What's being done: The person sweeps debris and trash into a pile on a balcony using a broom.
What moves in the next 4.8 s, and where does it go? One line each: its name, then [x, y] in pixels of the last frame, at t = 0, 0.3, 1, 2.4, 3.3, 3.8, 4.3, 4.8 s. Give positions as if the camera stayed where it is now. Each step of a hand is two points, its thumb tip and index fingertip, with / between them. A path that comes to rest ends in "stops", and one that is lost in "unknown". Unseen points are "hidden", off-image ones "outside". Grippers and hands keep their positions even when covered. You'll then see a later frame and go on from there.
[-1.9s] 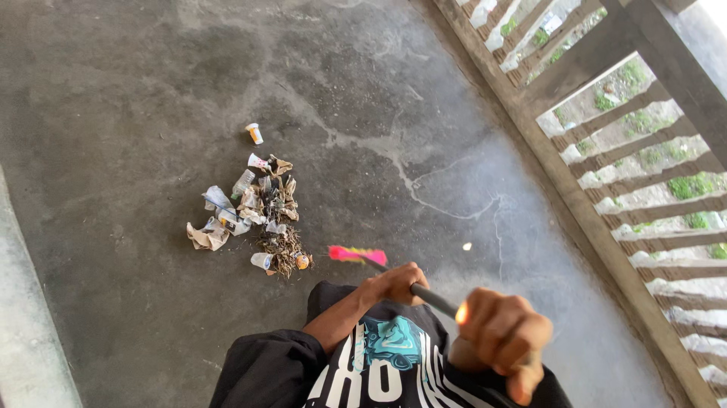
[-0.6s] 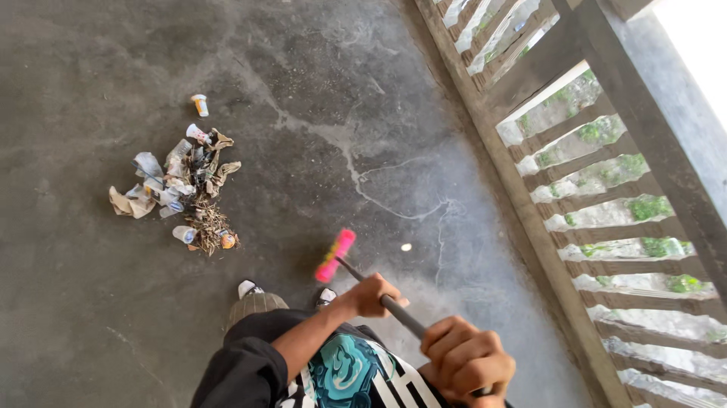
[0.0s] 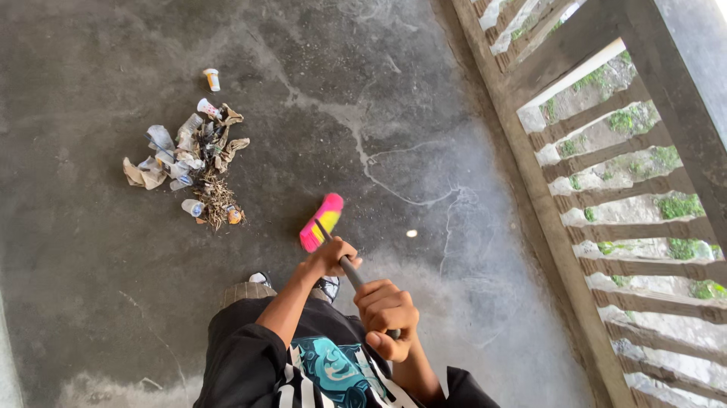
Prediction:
pink and yellow broom with gray handle: [338, 254] [306, 227] [296, 174] [233, 160] [126, 39] [112, 163] [134, 121] outside
pile of debris and trash: [199, 164] [199, 164] [199, 164] [199, 164] [85, 73] [94, 86] stops
orange and white cup: [212, 79] [212, 79] [212, 79] [212, 79] outside [226, 50] stops
white cup with pink print: [208, 109] [208, 109] [208, 109] [208, 109] outside outside stops
left hand: [358, 262]/[343, 265] [337, 249]/[325, 251] [344, 211]/[341, 213] [264, 161]/[264, 167] [195, 38]/[200, 51] [183, 157]/[173, 170] [199, 124]/[192, 130] outside
right hand: [370, 336]/[383, 336] [374, 336]/[385, 336] [275, 182]/[294, 196] [240, 11]/[247, 37] outside [97, 2]/[130, 37] outside outside

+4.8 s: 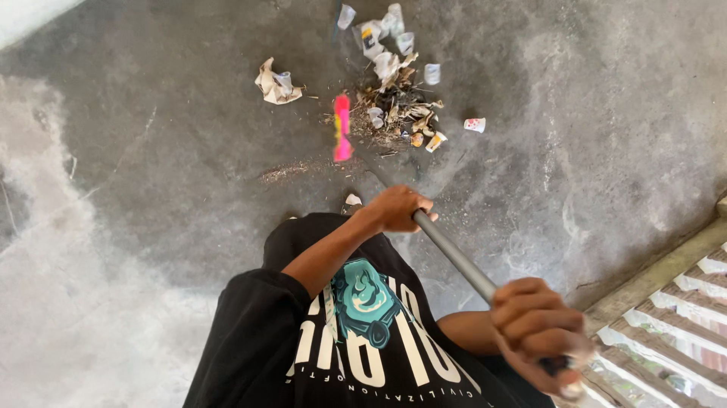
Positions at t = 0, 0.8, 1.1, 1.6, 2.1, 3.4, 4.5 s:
pink and yellow broom with gray handle: [398, 198] [385, 181] [437, 173] [354, 185] [419, 181] [305, 134] [330, 87]
pile of debris and trash: [398, 96] [398, 96] [419, 92] [434, 82] stops
left hand: [431, 219]/[416, 218] [396, 200]/[400, 194] [455, 190]/[444, 194] [376, 190]/[375, 191] [439, 194]/[430, 198] [328, 156]/[326, 159] [350, 139]/[340, 138]
right hand: [567, 383]/[514, 345] [502, 247]/[495, 255] [535, 312]/[525, 305] [508, 169]/[500, 191] [617, 334]/[573, 319] [430, 169]/[421, 185] [419, 177]/[408, 194]

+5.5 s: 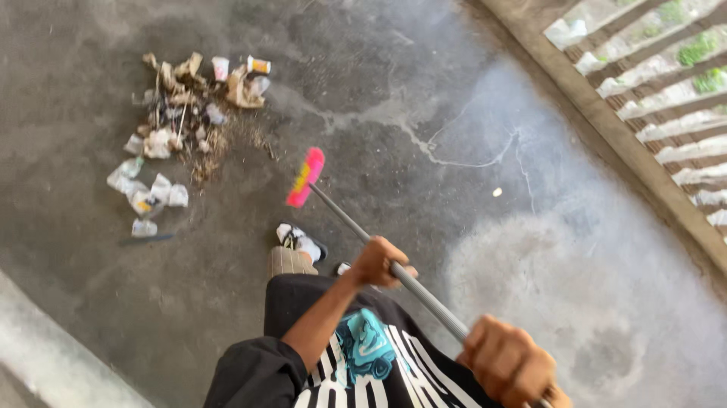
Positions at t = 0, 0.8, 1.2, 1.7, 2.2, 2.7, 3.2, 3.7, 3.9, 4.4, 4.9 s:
pink and yellow broom with gray handle: [373, 244] [320, 230] [293, 196] [312, 208] [267, 174] [422, 248] [477, 309] [381, 233] [346, 234] [378, 255] [248, 215]
left hand: [415, 271]/[387, 270] [337, 252]/[334, 249] [339, 226]/[331, 225] [337, 220]/[336, 215] [311, 190]/[300, 192] [433, 277]/[436, 269] [463, 314]/[459, 308] [387, 248]/[384, 246] [362, 243]/[349, 245] [396, 269]/[402, 271] [299, 224]/[292, 225]
right hand: outside/[515, 398] [338, 335]/[355, 331] [392, 318]/[405, 319] [235, 217]/[255, 218] [326, 259]/[345, 257] outside [464, 332]/[494, 336] [480, 300]/[486, 307] [447, 300]/[452, 306] [450, 380]/[456, 350] [248, 276]/[282, 271]

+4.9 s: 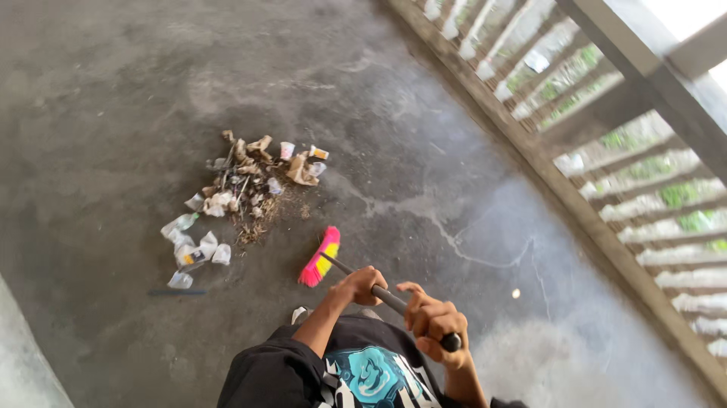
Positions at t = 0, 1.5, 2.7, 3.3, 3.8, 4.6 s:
pink and yellow broom with gray handle: [363, 282] [288, 161] [218, 159] [100, 136] outside outside
pile of debris and trash: [244, 187] [259, 163] [259, 149] stops
small clear plastic bottle: [179, 226] [179, 226] [179, 226] [76, 131] [257, 200] [257, 200]
left hand: [379, 295]/[373, 295] [325, 167]/[316, 179] [263, 175]/[270, 169] [192, 155]/[190, 152] [72, 155]/[67, 159] [8, 163]/[2, 172]
right hand: [420, 340]/[440, 339] [367, 123]/[378, 132] [325, 76]/[334, 90] [68, 99]/[96, 103] [18, 78]/[23, 81] outside

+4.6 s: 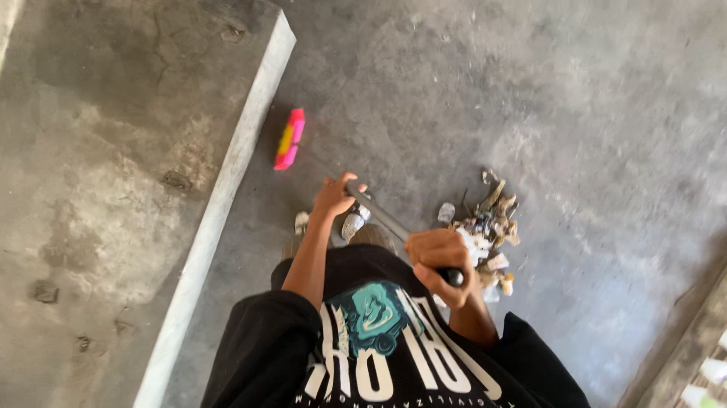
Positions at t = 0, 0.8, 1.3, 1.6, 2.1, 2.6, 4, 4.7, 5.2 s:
pink and yellow broom with gray handle: [341, 184] [350, 200] [349, 164] [359, 97] outside outside [645, 54] [573, 122] [619, 289]
pile of debris and trash: [486, 232] [486, 232] [486, 232] [486, 232] [486, 232] [486, 232] [486, 232] [486, 232] [490, 270]
white cup with pink print: [498, 262] [498, 262] [498, 262] [498, 262] [498, 262] [498, 262] [498, 262] [498, 262] [678, 321]
left hand: [363, 184]/[351, 173] [347, 216]/[353, 204] [366, 200]/[371, 185] [391, 135]/[385, 130] [421, 42]/[415, 25] [465, 22]/[472, 7] [551, 105]/[547, 87] [512, 147]/[510, 137] [546, 286]/[544, 272]
right hand: [424, 274]/[441, 277] [218, 268]/[255, 278] [161, 205]/[200, 222] [256, 184]/[291, 207] [423, 22]/[434, 40] [514, 15]/[520, 32] outside [623, 215]/[585, 205] [661, 297]/[645, 312]

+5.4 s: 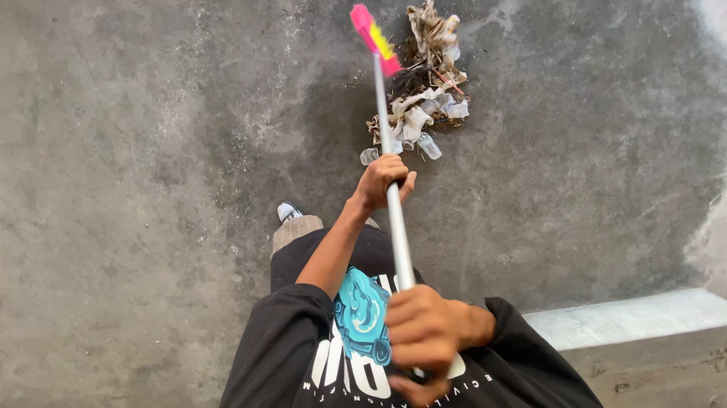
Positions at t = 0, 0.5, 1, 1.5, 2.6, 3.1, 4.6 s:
pink and yellow broom with gray handle: [390, 176] [302, 125] [304, 54] [317, 125] [363, 388] [388, 219] [500, 346]
pile of debris and trash: [424, 85] [423, 86] [423, 86] [423, 86] [423, 86] [500, 140] [645, 193]
white cup with pink print: [413, 47] [437, 15] [437, 15] [437, 15] hidden hidden hidden
small clear plastic bottle: [428, 145] [428, 145] [428, 145] [428, 145] [428, 145] [508, 184] [647, 224]
left hand: [412, 173]/[397, 184] [347, 144]/[330, 154] [336, 90]/[321, 94] [337, 158]/[314, 155] [332, 372]/[331, 358] [360, 230]/[363, 227] [459, 349]/[457, 346]
right hand: [396, 375]/[422, 350] [394, 181]/[391, 203] [206, 204]/[244, 190] [256, 247]/[296, 253] outside [319, 383]/[318, 364] outside

